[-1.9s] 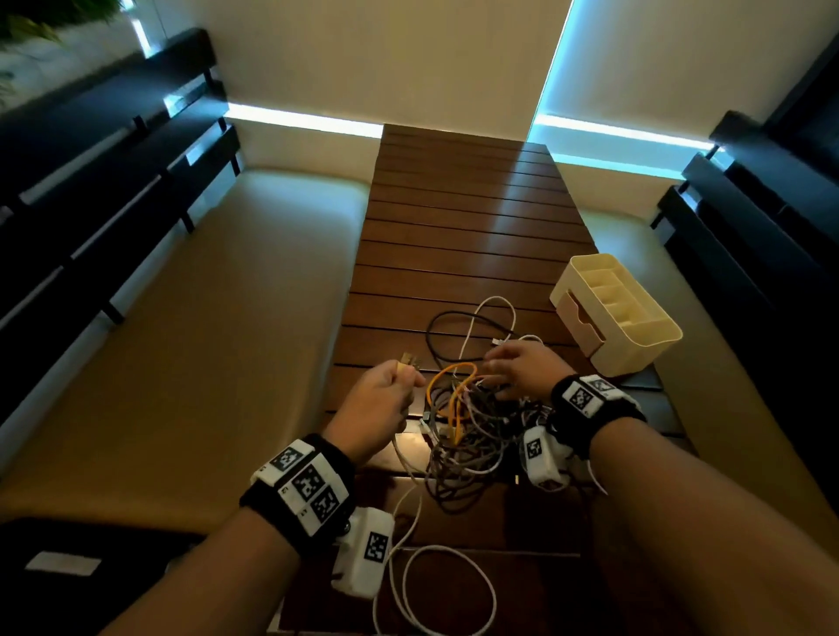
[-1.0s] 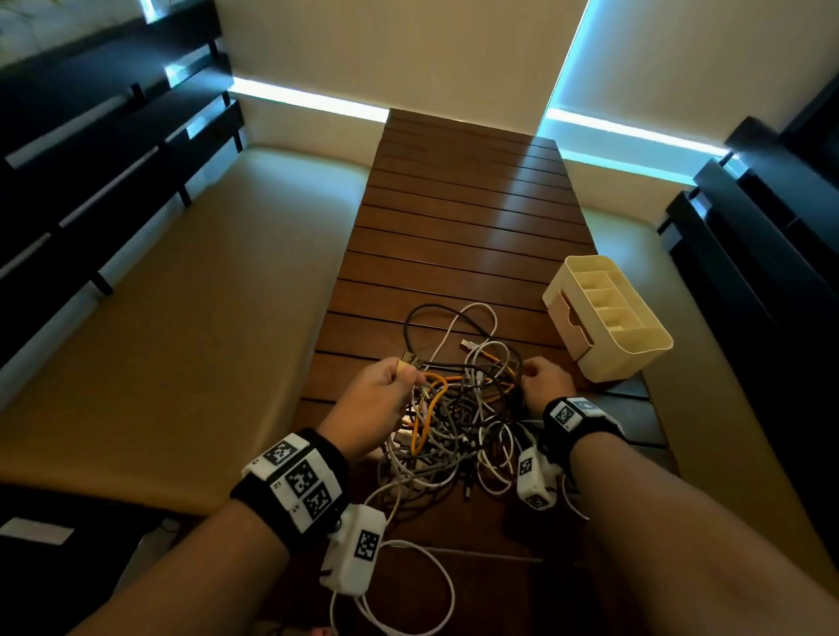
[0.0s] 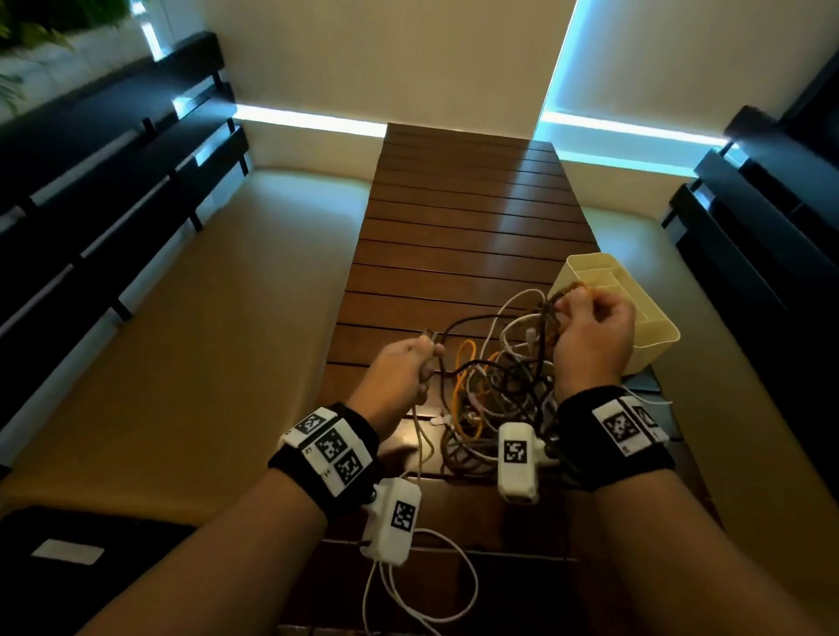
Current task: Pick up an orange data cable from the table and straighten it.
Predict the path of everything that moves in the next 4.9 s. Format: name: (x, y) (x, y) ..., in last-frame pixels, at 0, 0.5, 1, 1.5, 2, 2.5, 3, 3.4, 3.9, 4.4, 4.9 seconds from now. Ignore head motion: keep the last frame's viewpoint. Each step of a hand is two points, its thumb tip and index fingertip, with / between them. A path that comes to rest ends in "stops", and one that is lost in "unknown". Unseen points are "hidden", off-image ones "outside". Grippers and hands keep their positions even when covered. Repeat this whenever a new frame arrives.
orange data cable: (464, 380) (467, 405) (484, 394) (463, 441) (453, 479) (452, 443) (460, 307) (450, 402) (460, 269) (463, 405) (459, 293)
tangle of white, grey and black cables: (501, 391) (484, 414) (469, 420) (453, 464) (447, 490) (444, 476) (471, 435) (468, 437) (472, 430) (476, 464) (476, 457)
bunch of white and pale yellow cables: (419, 433) (427, 400) (421, 393) (421, 410) (425, 408) (433, 393) (392, 405) (395, 409) (367, 437) (389, 438) (387, 432)
left hand: (421, 336)/(443, 353) (425, 306)/(441, 325) (418, 304)/(443, 318) (458, 304)/(455, 338) (459, 310)/(458, 327) (455, 279)/(457, 300) (421, 250)/(400, 288) (466, 292)/(439, 314) (399, 304)/(385, 330) (461, 289)/(440, 309) (423, 278)/(411, 307)
right hand: (581, 289)/(585, 287) (505, 313)/(496, 333) (501, 313)/(488, 298) (448, 357)/(438, 355) (467, 336)/(455, 343) (464, 357)/(446, 372) (491, 279)/(485, 298) (470, 290)/(468, 306) (502, 288)/(488, 306) (473, 279)/(472, 286) (487, 320)/(478, 342)

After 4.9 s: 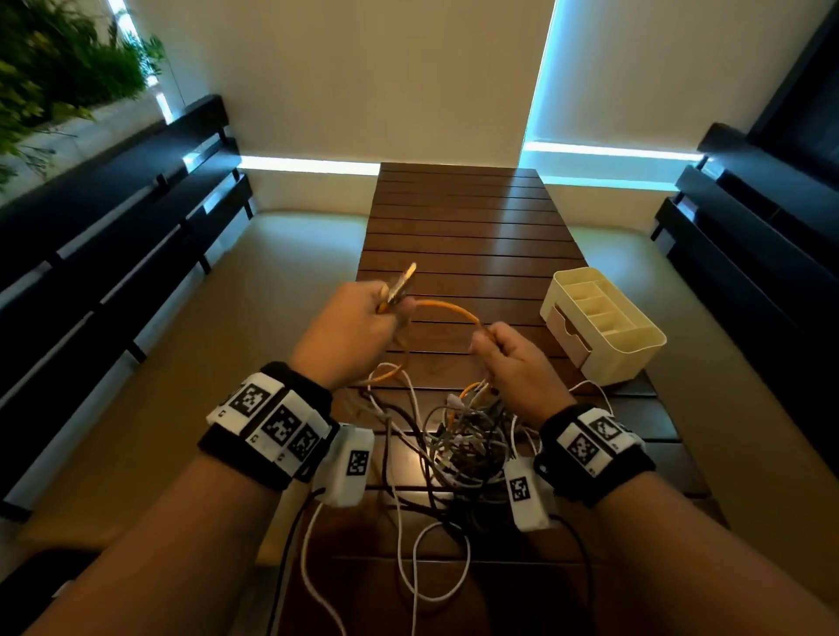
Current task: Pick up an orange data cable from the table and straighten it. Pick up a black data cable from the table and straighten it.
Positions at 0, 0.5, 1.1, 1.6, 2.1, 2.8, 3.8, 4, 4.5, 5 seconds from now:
orange data cable: (439, 307) (419, 353) (411, 406) (437, 350) (450, 380) (444, 286) (414, 408) (440, 407) (417, 428) (452, 501)
tangle of white, grey and black cables: (461, 446) (465, 435) (472, 433) (461, 430) (447, 424) (461, 423) (455, 435) (456, 445) (479, 495) (479, 495)
bunch of white and pale yellow cables: (388, 439) (386, 443) (394, 435) (399, 424) (390, 440) (373, 465) (398, 467) (393, 473) (392, 499) (386, 506)
left hand: (412, 298)/(404, 324) (380, 293)/(396, 327) (458, 329)/(448, 351) (421, 273)/(411, 304) (441, 301)/(437, 306) (404, 304)/(414, 300) (446, 310)/(438, 324) (438, 292)/(432, 315) (430, 324)/(429, 346) (413, 350)/(434, 357)
right hand: (474, 333)/(468, 354) (461, 340)/(459, 355) (457, 332)/(455, 341) (463, 338)/(453, 369) (441, 305)/(443, 317) (467, 291)/(466, 317) (464, 285)/(453, 281) (469, 285)/(459, 280) (483, 323)/(474, 326) (485, 477)/(488, 497)

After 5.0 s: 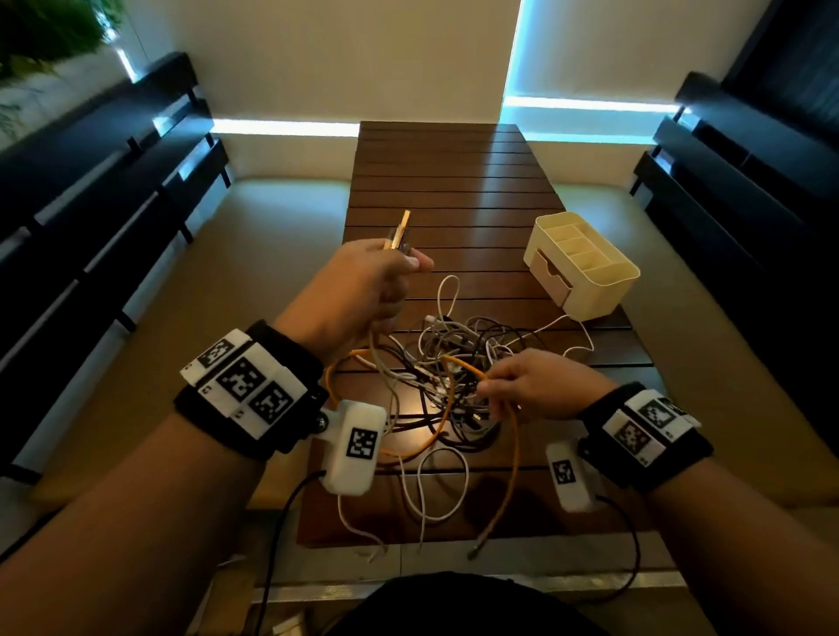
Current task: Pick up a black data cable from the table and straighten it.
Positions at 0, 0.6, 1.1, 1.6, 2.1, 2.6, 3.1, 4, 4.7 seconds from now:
orange data cable: (448, 400) (435, 417) (439, 335) (439, 440) (451, 436) (451, 441) (450, 442) (450, 468) (460, 488)
bunch of white and pale yellow cables: (391, 400) (432, 357) (435, 341) (445, 446) (413, 442) (404, 443) (412, 448) (408, 462) (402, 450)
left hand: (408, 261)/(427, 268) (429, 267)/(435, 257) (423, 248)/(426, 243) (404, 291)/(408, 289) (398, 282)/(403, 285) (389, 292)/(394, 296) (417, 315)/(420, 320) (395, 334)/(398, 334) (414, 334)/(418, 337)
right hand: (477, 385)/(480, 404) (408, 392)/(397, 368) (403, 382)/(400, 331) (410, 392)/(413, 425) (442, 365)/(443, 361) (472, 426)/(475, 404) (467, 407)/(460, 392) (492, 514)/(477, 516) (407, 459)/(395, 406)

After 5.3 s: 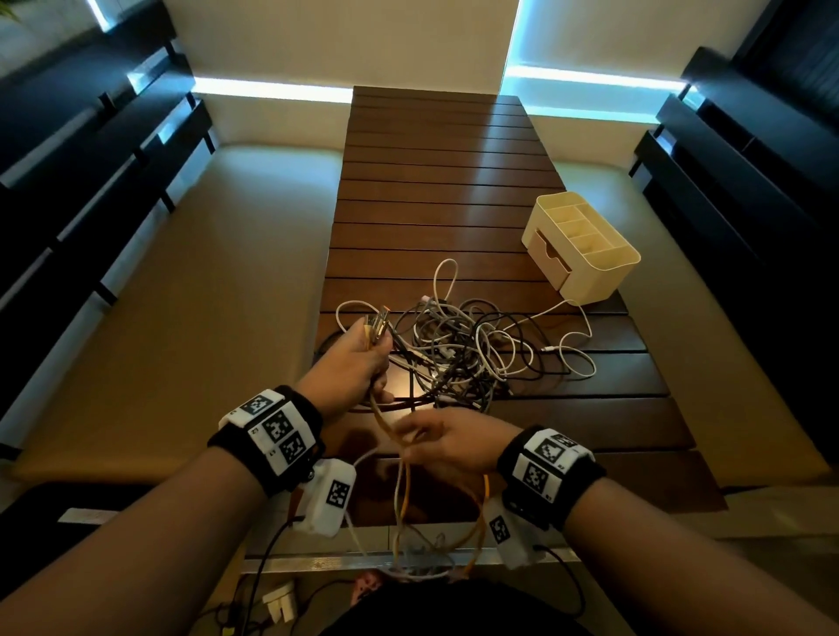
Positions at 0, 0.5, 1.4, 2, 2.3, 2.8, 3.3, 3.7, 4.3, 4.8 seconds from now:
orange data cable: (413, 485) (447, 471) (451, 456) (452, 455) (457, 457) (454, 467) (453, 465) (453, 468) (444, 465) (441, 464)
black data cable: (446, 363) (446, 363) (446, 363) (446, 363) (446, 363) (446, 363) (472, 346) (452, 361) (452, 361) (449, 354)
tangle of white, grey and black cables: (461, 350) (461, 350) (461, 350) (461, 350) (461, 350) (461, 350) (473, 337) (480, 348) (468, 344) (457, 342)
bunch of white and pale yellow cables: (391, 452) (398, 452) (410, 420) (414, 422) (423, 421) (414, 436) (414, 424) (410, 424) (398, 428) (399, 421)
left hand: (393, 338)/(391, 344) (392, 321)/(413, 344) (388, 301)/(403, 320) (391, 302)/(404, 321) (407, 299)/(421, 319) (386, 312)/(398, 333) (388, 301)/(400, 323) (386, 303)/(399, 323) (368, 307)/(383, 326) (374, 300)/(385, 319)
right hand: (403, 450)/(388, 429) (470, 410)/(471, 390) (498, 331)/(511, 307) (551, 331)/(551, 337) (531, 353)/(532, 359) (447, 405)/(452, 393) (542, 259)/(526, 267) (532, 319)/(549, 299) (461, 387)/(456, 359) (480, 328)/(480, 303)

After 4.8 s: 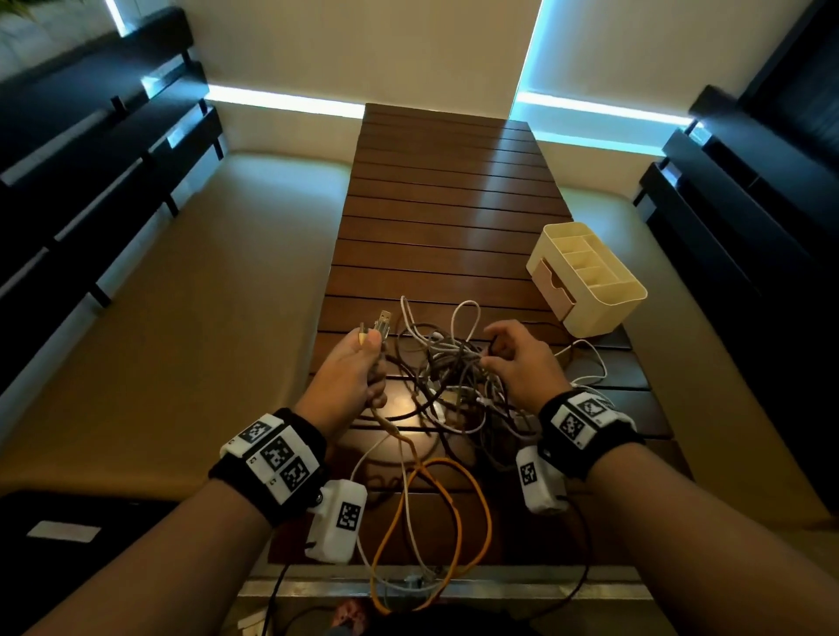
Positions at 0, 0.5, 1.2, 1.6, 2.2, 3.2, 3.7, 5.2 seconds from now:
orange data cable: (435, 509) (431, 515) (429, 508) (432, 500) (446, 501) (468, 500) (475, 506) (436, 471)
black data cable: (448, 387) (442, 391) (442, 391) (442, 385) (454, 390) (462, 364) (462, 362) (482, 343)
bunch of white and pale yellow cables: (393, 459) (387, 465) (387, 455) (391, 447) (418, 444) (438, 434) (438, 433) (410, 414)
left hand: (375, 329)/(385, 350) (365, 334)/(378, 357) (369, 331)/(381, 350) (381, 331)/(396, 333) (415, 316)/(432, 330) (457, 283)/(472, 288) (464, 263)/(472, 289) (473, 302)/(463, 294)
right hand: (482, 361)/(483, 335) (474, 407)/(473, 407) (475, 394)/(475, 396) (473, 371)/(480, 377) (475, 353)/(466, 320) (465, 299)/(468, 294) (473, 285)/(478, 286) (466, 280)/(458, 278)

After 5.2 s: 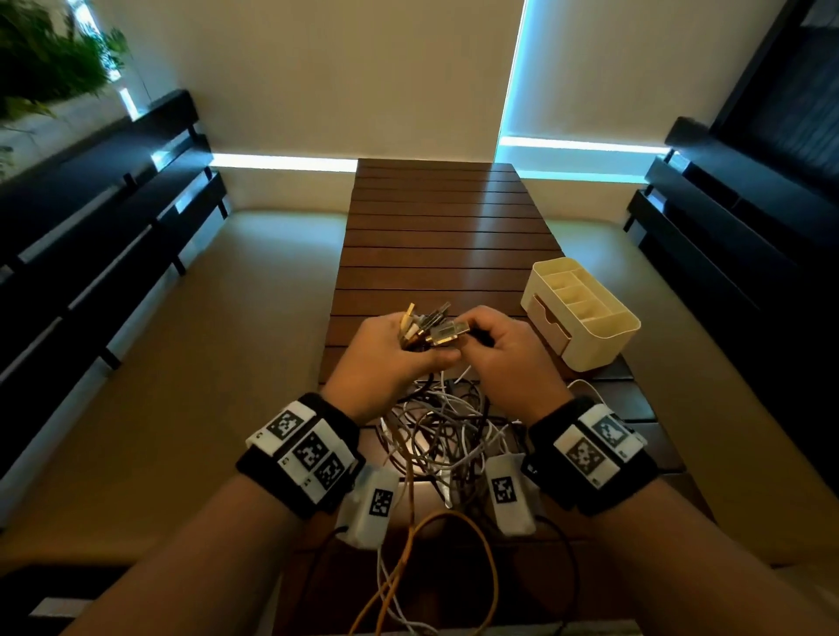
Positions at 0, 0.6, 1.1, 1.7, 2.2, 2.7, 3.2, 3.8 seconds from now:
orange data cable: (433, 531) (414, 543) (407, 567) (411, 568) (408, 572) (409, 572) (400, 566) (394, 564)
black data cable: (472, 393) (422, 365) (473, 388) (451, 332) (458, 328) (478, 396) (437, 343) (440, 335)
bunch of white and pale yellow cables: (404, 472) (356, 482) (393, 491) (386, 505) (388, 512) (398, 515) (340, 515) (364, 552)
left hand: (459, 355)/(449, 347) (372, 361)/(358, 369) (463, 349)/(443, 362) (432, 336)/(405, 362) (401, 318)/(393, 342) (462, 344)/(440, 370) (381, 363)/(362, 390) (431, 317)/(404, 353)
right hand: (452, 333)/(443, 332) (480, 347)/(476, 356) (455, 347)/(461, 354) (481, 360)/(476, 377) (500, 335)/(494, 351) (464, 348)/(460, 357) (490, 325)/(481, 352) (455, 332)/(456, 349)

